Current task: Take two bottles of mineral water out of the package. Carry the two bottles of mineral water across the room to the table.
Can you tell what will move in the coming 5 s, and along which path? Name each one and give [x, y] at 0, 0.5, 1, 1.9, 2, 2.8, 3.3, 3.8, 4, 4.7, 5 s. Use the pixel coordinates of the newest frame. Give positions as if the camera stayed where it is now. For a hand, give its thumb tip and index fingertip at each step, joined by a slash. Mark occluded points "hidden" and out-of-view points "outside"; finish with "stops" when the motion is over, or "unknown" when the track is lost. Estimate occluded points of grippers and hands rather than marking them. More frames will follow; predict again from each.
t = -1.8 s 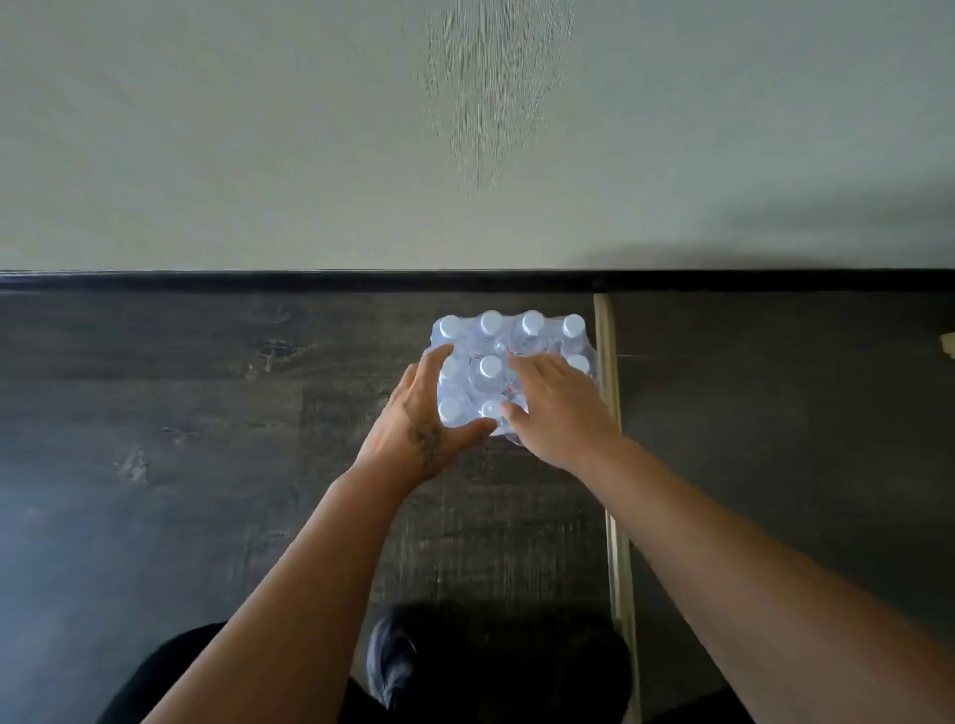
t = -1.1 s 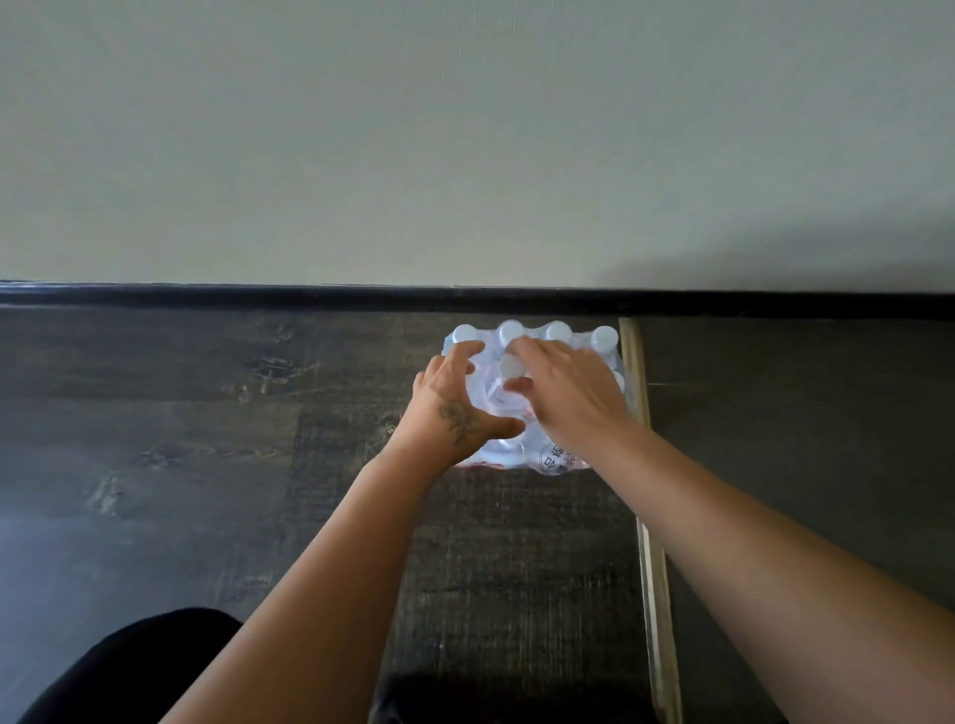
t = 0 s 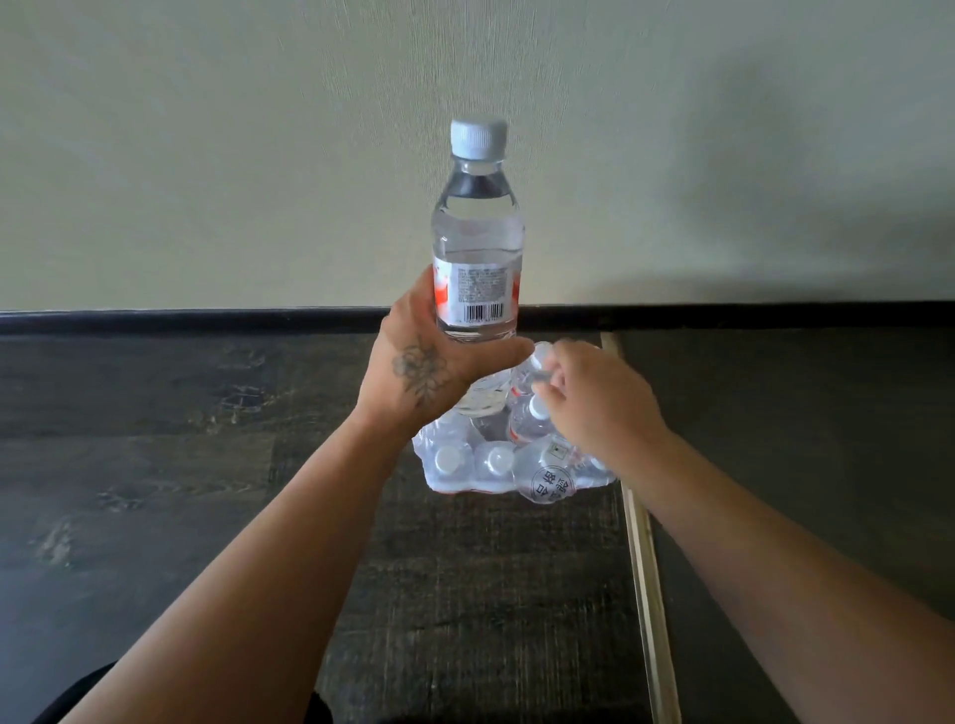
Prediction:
clear water bottle with red and white label: [477, 279] [485, 283] [486, 288] [512, 354] [499, 338] [482, 314] outside hidden hidden hidden hidden
clear water bottle with red and white label: [530, 419] [526, 410] [563, 341] [568, 387] [565, 380] [594, 331] [879, 176] hidden hidden hidden hidden
left hand: [530, 341]/[483, 299] [531, 347]/[489, 297] [531, 359]/[500, 308] [543, 389]/[544, 370] [534, 373]/[531, 359] [506, 354]/[514, 349] [650, 179]/[633, 203] unknown
right hand: [541, 379]/[549, 370] [528, 402]/[549, 375] [570, 286]/[600, 286] [585, 258]/[548, 329] [587, 251]/[551, 336] [586, 354]/[568, 340] [854, 280]/[711, 257] unknown

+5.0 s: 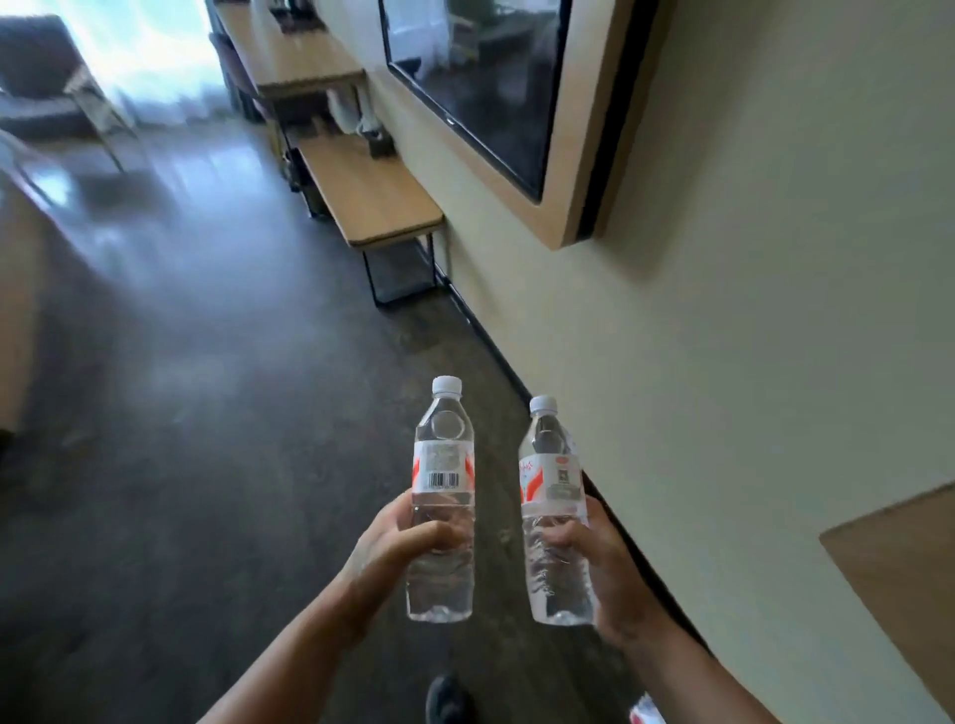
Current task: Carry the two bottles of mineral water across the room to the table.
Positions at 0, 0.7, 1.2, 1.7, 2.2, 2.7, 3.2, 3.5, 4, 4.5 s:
clear water bottle with red and white label: [443, 500] [239, 276] [169, 175] [109, 109] [131, 69] [124, 31] [111, 2] outside outside outside
clear water bottle with red and white label: [554, 512] [307, 263] [226, 164] [164, 102] [165, 62] [158, 29] outside outside outside outside
left hand: [457, 540]/[461, 511] [249, 282]/[260, 283] [179, 176]/[188, 183] [113, 107]/[128, 124] [135, 68]/[143, 76] [129, 30]/[135, 38] outside/[122, 11] outside outside outside
right hand: [538, 546]/[538, 508] [293, 267]/[311, 271] [214, 164]/[228, 173] [147, 95]/[173, 118] [153, 54]/[172, 73] [147, 22]/[164, 40] outside/[148, 9] outside/[150, 2] outside outside

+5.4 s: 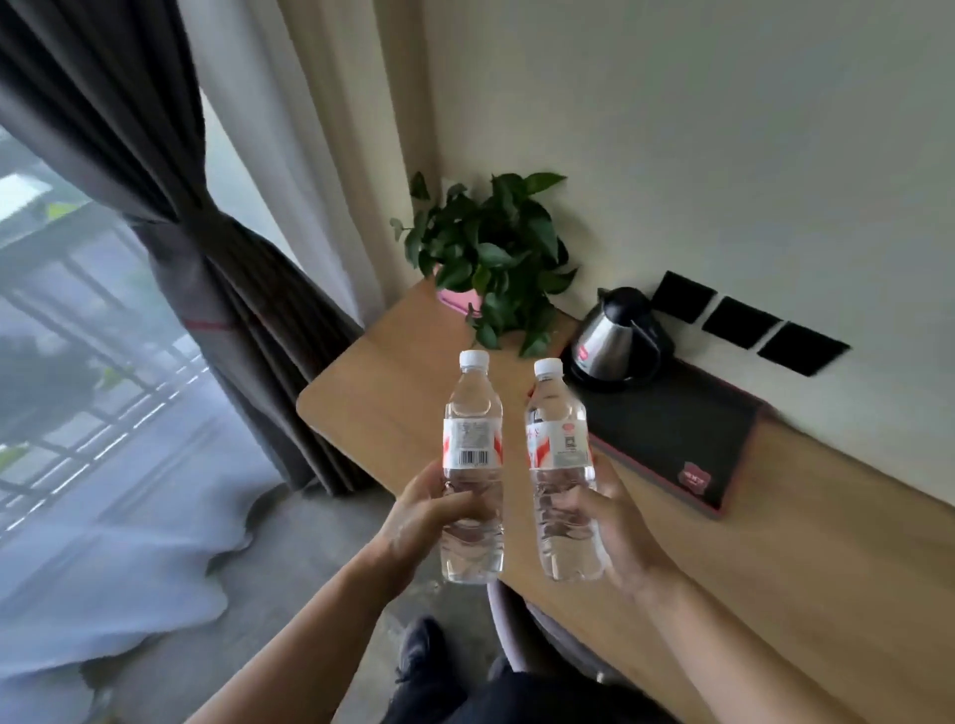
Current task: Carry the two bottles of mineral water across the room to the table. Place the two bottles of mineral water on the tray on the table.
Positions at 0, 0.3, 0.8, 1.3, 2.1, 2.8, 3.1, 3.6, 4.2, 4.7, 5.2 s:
clear water bottle with red and white label: [473, 469] [544, 428] [588, 413] [673, 392] [731, 365] [725, 375] [723, 378] [730, 370] [736, 367] [723, 364] [728, 370]
clear water bottle with red and white label: [560, 472] [626, 455] [654, 474] [721, 439] [778, 386] [764, 400] [764, 397] [764, 392] [768, 384] stops
left hand: [487, 510]/[494, 474] [543, 467]/[553, 456] [572, 452]/[597, 435] [663, 432]/[684, 400] [721, 403]/[738, 368] [716, 408]/[724, 373] [716, 408]/[719, 373] [726, 396]/[732, 361] [779, 352]/[764, 338] [748, 344]/[756, 331] [746, 352]/[760, 345]
right hand: [555, 501]/[552, 463] [612, 478]/[617, 450] [626, 488]/[652, 467] [692, 456]/[729, 435] [748, 408]/[791, 382] [734, 415]/[773, 392] [735, 415]/[775, 389] [750, 414]/[781, 381] [779, 349]/[806, 350] [781, 359]/[791, 344] [786, 364]/[787, 348]

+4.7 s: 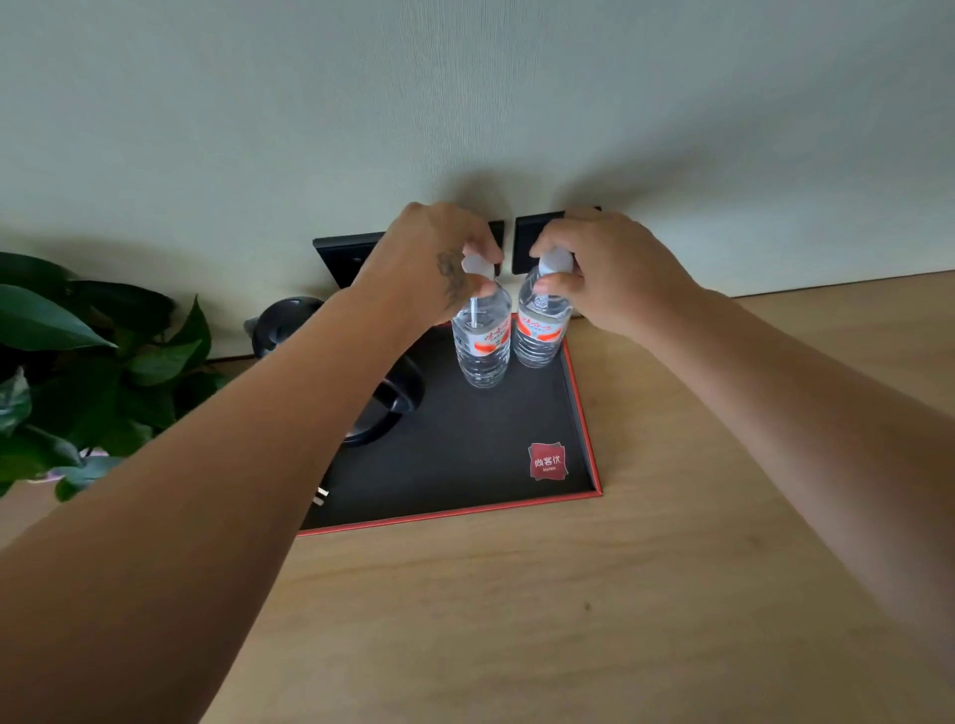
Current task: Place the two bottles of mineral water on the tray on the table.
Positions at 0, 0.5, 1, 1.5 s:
clear water bottle with red and white label: [482, 328] [492, 336] [499, 318] [498, 316]
left hand: [491, 282]/[489, 256] [495, 297]/[506, 273] stops
right hand: [541, 277]/[539, 246] [551, 280]/[538, 255] [560, 280]/[541, 256] [566, 276]/[546, 250]

